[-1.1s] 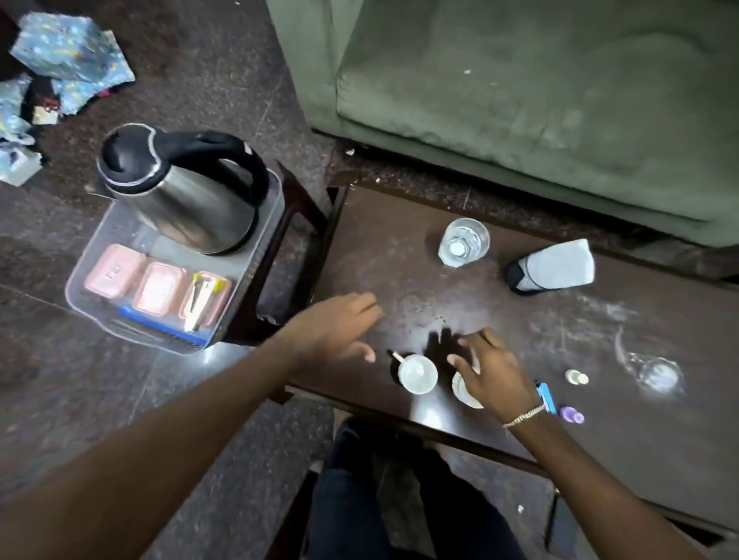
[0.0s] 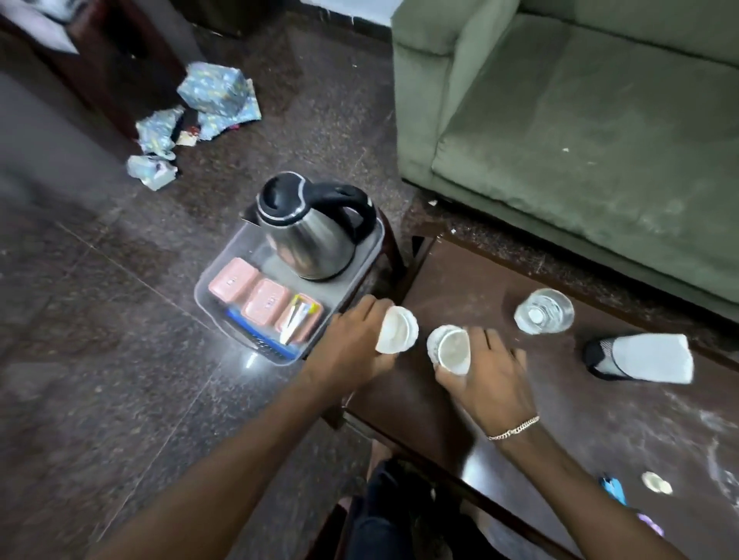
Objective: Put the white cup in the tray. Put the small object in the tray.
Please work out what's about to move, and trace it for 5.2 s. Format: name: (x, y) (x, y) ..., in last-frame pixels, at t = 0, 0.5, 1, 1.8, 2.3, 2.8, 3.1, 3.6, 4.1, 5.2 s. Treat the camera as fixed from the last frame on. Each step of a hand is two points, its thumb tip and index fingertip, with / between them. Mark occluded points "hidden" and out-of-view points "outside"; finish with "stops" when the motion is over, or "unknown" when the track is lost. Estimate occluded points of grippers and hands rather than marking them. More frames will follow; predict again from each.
white cup: (396, 330) (233, 245) (250, 240) (260, 250) stops
white cup: (450, 349) (313, 271) (315, 282) (315, 286) (321, 288) stops
small cream bottle: (657, 483) (657, 483) (657, 483) (657, 483) (657, 483) (657, 483) (657, 483) (657, 483) (649, 484) (306, 287)
small purple bottle: (650, 524) (650, 524) (650, 524) (650, 524) (650, 524) (650, 524) (650, 524) (650, 524) (654, 517) (351, 278)
left hand: (393, 356)/(391, 306) (254, 254)/(220, 250) (267, 244)/(234, 244) (281, 259)/(246, 253) (281, 270)/(243, 242) (460, 362)/(464, 303) (574, 451)/(590, 396) (658, 496)/(674, 474) (645, 484)/(656, 480) (309, 298)/(308, 283)
right hand: (440, 365)/(465, 339) (300, 285)/(327, 258) (314, 305)/(327, 274) (317, 305)/(323, 271) (324, 304)/(341, 274) (484, 379)/(512, 355) (604, 466)/(638, 448) (654, 549)/(671, 526) (646, 527)/(654, 511) (352, 284)/(352, 275)

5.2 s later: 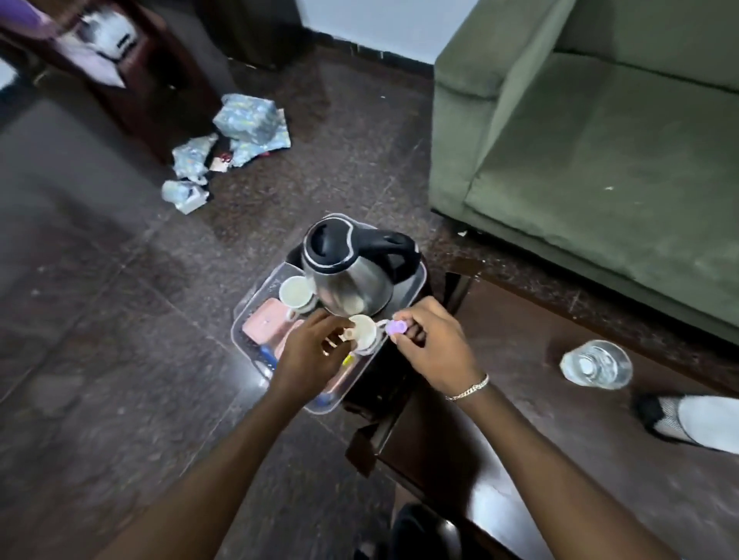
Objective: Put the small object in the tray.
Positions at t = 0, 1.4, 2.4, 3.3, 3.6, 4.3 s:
small cream bottle: (348, 335) (285, 350) stops
small purple bottle: (396, 328) (300, 338) stops
small blue stapler: outside outside outside (570, 443) (453, 364) (259, 317)
left hand: (350, 346)/(350, 331) (413, 378)/(402, 339) outside/(702, 550) (562, 445)/(559, 431) (444, 374)/(445, 355) (257, 333)/(246, 319)
right hand: (398, 336)/(397, 326) (446, 387)/(451, 361) outside (579, 464)/(582, 442) (468, 384)/(464, 358) (277, 316)/(265, 301)

